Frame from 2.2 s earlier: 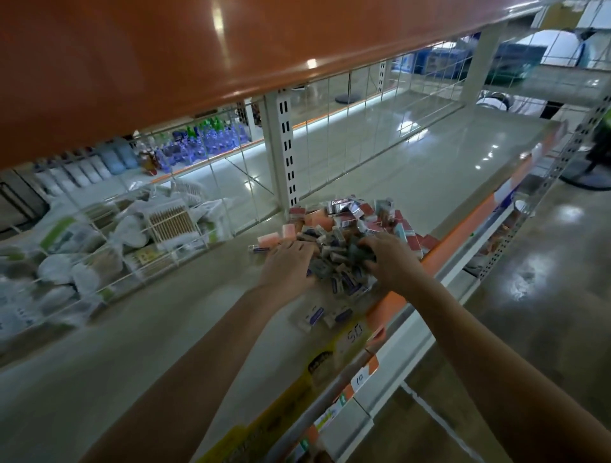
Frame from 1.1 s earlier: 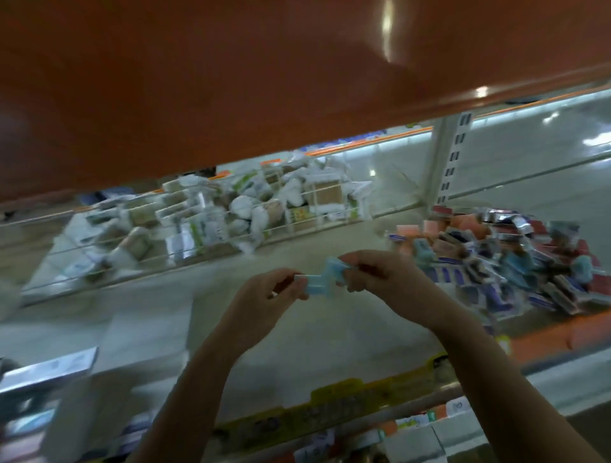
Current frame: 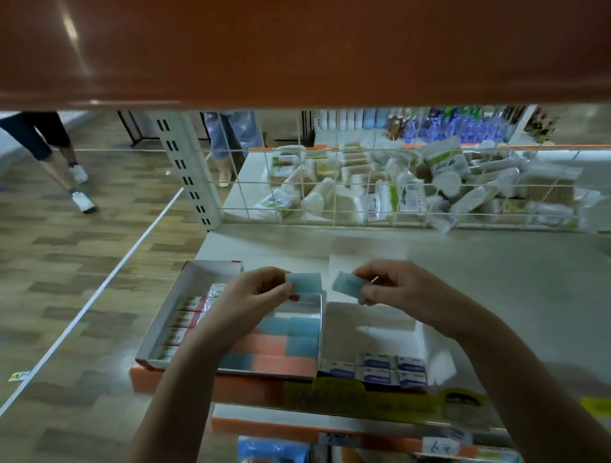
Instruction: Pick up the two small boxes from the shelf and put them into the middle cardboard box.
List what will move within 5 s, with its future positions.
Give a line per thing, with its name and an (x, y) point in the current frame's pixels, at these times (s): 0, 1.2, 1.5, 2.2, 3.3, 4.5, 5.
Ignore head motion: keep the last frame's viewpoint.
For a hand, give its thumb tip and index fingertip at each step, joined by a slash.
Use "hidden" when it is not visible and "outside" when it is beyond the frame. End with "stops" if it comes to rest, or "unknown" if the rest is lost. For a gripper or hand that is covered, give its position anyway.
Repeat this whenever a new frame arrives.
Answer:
teal eraser: (304, 284) (223, 288) (222, 291) (220, 295) (216, 296) (227, 296) (279, 294)
teal eraser: (349, 284) (273, 303) (271, 308) (270, 308) (267, 313) (270, 309) (273, 309)
left hand: (292, 284)/(303, 283) (216, 288)/(227, 289) (216, 289)/(224, 292) (215, 292)/(222, 293) (212, 294)/(220, 294) (222, 295)/(229, 297) (272, 291)/(278, 286)
right hand: (358, 289)/(345, 280) (275, 297)/(267, 288) (270, 301)/(266, 292) (283, 297)/(274, 294) (272, 310)/(267, 301) (285, 307)/(278, 307) (307, 283)/(320, 273)

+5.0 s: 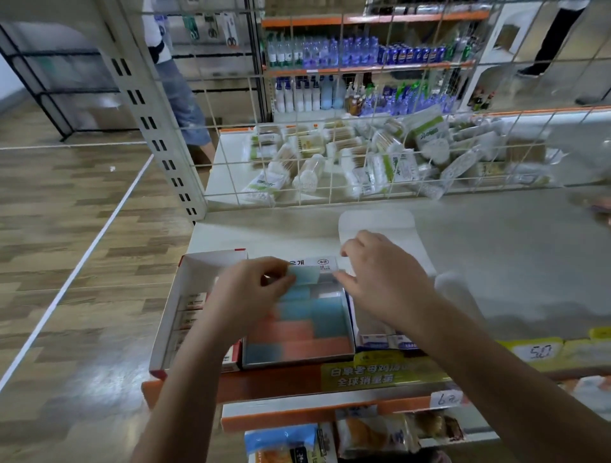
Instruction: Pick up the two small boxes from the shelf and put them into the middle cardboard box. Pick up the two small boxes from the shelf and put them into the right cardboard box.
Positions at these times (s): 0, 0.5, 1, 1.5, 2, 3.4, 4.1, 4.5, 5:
teal eraser: (304, 275) (327, 281) (328, 283) (334, 286) stops
teal eraser: hidden hidden hidden hidden hidden hidden hidden outside (593, 196)
left hand: (293, 274)/(297, 268) (320, 275)/(314, 266) (319, 278)/(313, 276) (313, 296)/(314, 296) (316, 274)/(315, 274) outside outside outside (585, 209)/(588, 187)
right hand: (330, 261)/(338, 249) (344, 278)/(354, 286) (345, 281)/(357, 291) (344, 281)/(354, 288) (340, 278)/(361, 293) outside outside outside outside

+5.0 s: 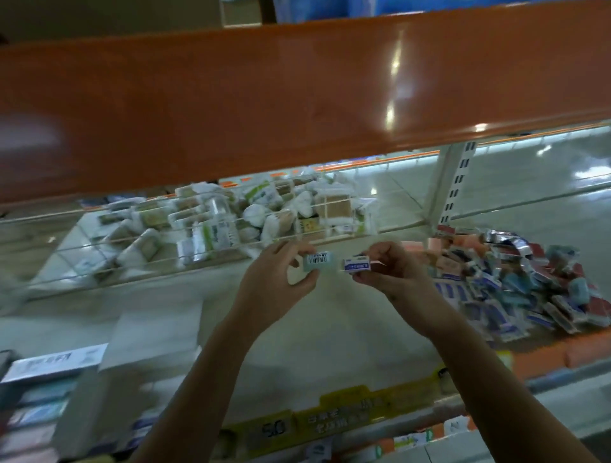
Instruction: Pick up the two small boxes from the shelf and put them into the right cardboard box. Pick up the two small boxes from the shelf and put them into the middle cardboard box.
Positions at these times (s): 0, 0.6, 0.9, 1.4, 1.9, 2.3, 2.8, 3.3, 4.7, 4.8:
teal eraser: (319, 260) (115, 331) (81, 365) (53, 388) (34, 389) (24, 384) (16, 383) (41, 382) hidden hidden
white eraser with blue sleeve: (357, 264) (202, 338) (158, 385) (143, 409) (146, 418) (150, 413) (155, 422) stops
left hand: (313, 272)/(314, 251) (109, 329)/(108, 333) (75, 360)/(78, 359) (50, 381)/(46, 386) (32, 379)/(28, 386) (19, 377)/(20, 380) (8, 382)/(12, 382) (51, 379)/(45, 377) (95, 324)/(107, 303) (138, 298)/(150, 277)
right hand: (355, 276)/(363, 259) (183, 350)/(177, 335) (134, 387)/(121, 381) (122, 405)/(100, 402) (99, 412)/(110, 412) (99, 408)/(108, 406) (116, 409)/(120, 406) (47, 389)/(77, 389) (115, 330)/(122, 321) (163, 305)/(170, 291)

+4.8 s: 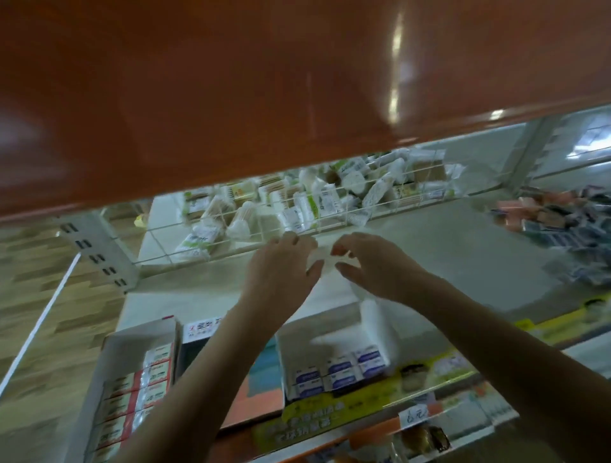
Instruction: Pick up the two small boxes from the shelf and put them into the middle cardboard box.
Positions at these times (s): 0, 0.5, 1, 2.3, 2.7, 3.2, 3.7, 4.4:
teal eraser: hidden hidden hidden (510, 227) (389, 253) (271, 319) (242, 348) (211, 348)
white eraser with blue sleeve: hidden hidden hidden (561, 228) (452, 242) (328, 323) (303, 358) (300, 363)
left hand: (322, 254)/(317, 235) (515, 246)/(509, 226) (520, 236)/(518, 216) (493, 225)/(510, 220) (375, 256)/(389, 246) (255, 324)/(265, 312) (227, 355)/(236, 342) (201, 348)/(204, 337)
right hand: (333, 261)/(330, 250) (548, 256)/(544, 238) (610, 252)/outside (549, 232)/(544, 222) (442, 251)/(434, 238) (323, 321)/(312, 315) (296, 353)/(289, 344) (273, 326)/(277, 330)

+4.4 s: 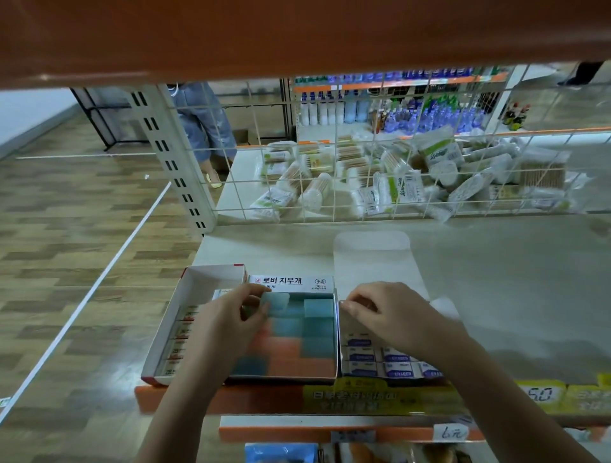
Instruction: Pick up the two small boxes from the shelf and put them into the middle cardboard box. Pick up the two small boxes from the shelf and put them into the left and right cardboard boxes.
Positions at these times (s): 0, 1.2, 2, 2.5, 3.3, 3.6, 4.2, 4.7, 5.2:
teal eraser: (275, 303) (289, 306) hidden hidden hidden hidden hidden hidden (291, 306)
white eraser with blue sleeve: hidden hidden hidden hidden outside outside outside (598, 267) (467, 285)
teal eraser: hidden hidden hidden hidden outside outside outside outside (523, 294)
left hand: (267, 300)/(271, 290) (284, 299)/(277, 287) (590, 260)/(578, 232) outside outside outside outside (591, 278)/(597, 262) (464, 294)/(469, 279)
right hand: (339, 298)/(340, 303) (323, 307)/(338, 313) (572, 278)/(573, 258) outside outside outside outside outside (534, 277)/(512, 299)

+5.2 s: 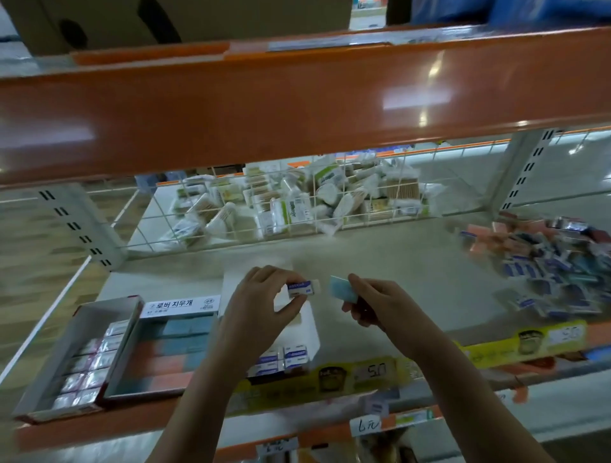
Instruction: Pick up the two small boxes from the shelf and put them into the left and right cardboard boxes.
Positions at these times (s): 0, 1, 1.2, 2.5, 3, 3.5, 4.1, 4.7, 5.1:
white eraser with blue sleeve: (303, 288) (122, 325) (108, 330) (106, 343) (113, 347) (112, 346) (196, 306) (274, 313) (266, 339)
teal eraser: (343, 289) (175, 308) (167, 321) (153, 325) stops
left hand: (301, 296)/(303, 283) (123, 337)/(118, 321) (111, 340)/(108, 326) (103, 350)/(108, 336) (109, 359)/(113, 341) (108, 358)/(111, 342) (201, 313)/(199, 304) (270, 315)/(282, 308) (265, 330)/(272, 326)
right hand: (349, 275)/(336, 295) (174, 302)/(176, 298) (160, 316)/(167, 311) (150, 325)/(149, 307) (149, 328)/(151, 306) (149, 331)/(153, 314) (243, 289)/(245, 272) (305, 311)/(313, 298) (310, 310)/(312, 301)

